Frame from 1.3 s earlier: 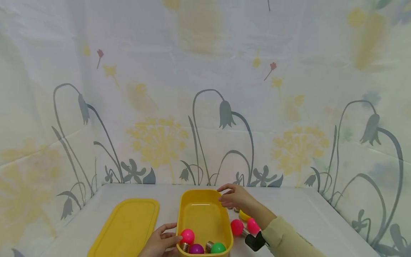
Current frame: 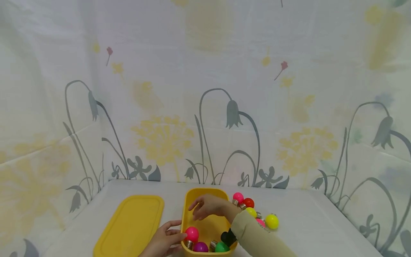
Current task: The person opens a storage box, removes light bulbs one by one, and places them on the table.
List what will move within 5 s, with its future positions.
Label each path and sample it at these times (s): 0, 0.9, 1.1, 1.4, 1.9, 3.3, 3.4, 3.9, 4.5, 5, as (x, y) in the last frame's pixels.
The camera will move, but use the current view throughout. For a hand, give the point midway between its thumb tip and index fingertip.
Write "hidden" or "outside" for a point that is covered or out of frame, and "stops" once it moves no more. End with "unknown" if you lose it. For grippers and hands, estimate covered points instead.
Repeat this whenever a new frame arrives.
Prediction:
pink light bulb: (191, 236) (192, 237) (193, 233) (199, 227) (210, 221) (250, 226) (253, 226) (269, 230) (276, 232) (274, 232)
right hand: (194, 213) (194, 232) (196, 228) (202, 222) (214, 216) (252, 224) (256, 225) (271, 228) (277, 228) (276, 228)

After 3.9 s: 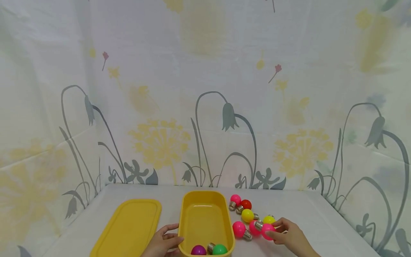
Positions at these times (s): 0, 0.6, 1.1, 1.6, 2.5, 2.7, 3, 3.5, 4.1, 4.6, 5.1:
right hand: (268, 229) (274, 229) (274, 229) (278, 217) (264, 207) (260, 206) (253, 205) (240, 201) (224, 200) (210, 197) (197, 203)

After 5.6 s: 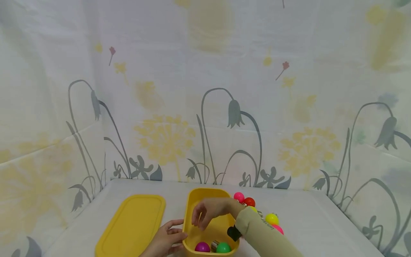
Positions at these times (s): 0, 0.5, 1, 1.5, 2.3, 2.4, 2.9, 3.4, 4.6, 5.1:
purple light bulb: (202, 248) (202, 248) (202, 246) (201, 236) (210, 224) (211, 223) (214, 217) (224, 215) (252, 227) (259, 235)
right hand: (199, 225) (204, 242) (203, 241) (203, 229) (213, 219) (214, 218) (218, 212) (229, 210) (256, 222) (262, 232)

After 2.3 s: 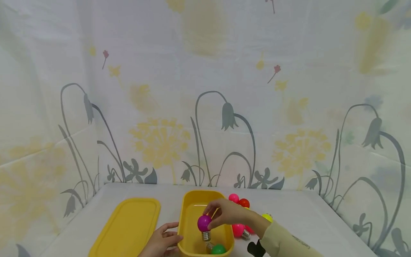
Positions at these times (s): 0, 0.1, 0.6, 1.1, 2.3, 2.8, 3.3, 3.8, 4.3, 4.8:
purple light bulb: (205, 226) (206, 225) (209, 218) (219, 216) (247, 227) (254, 235) (255, 241) stops
right hand: (208, 220) (209, 219) (213, 213) (223, 211) (250, 223) (256, 232) (257, 237) (258, 236) (263, 229) (255, 220)

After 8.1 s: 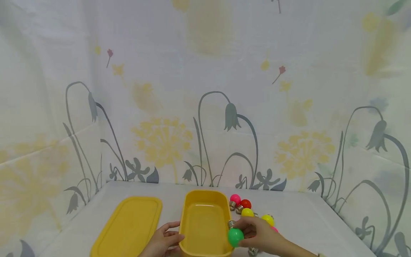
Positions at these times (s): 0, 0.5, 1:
green light bulb: (235, 236) (256, 243) hidden
right hand: (235, 234) (256, 242) unknown

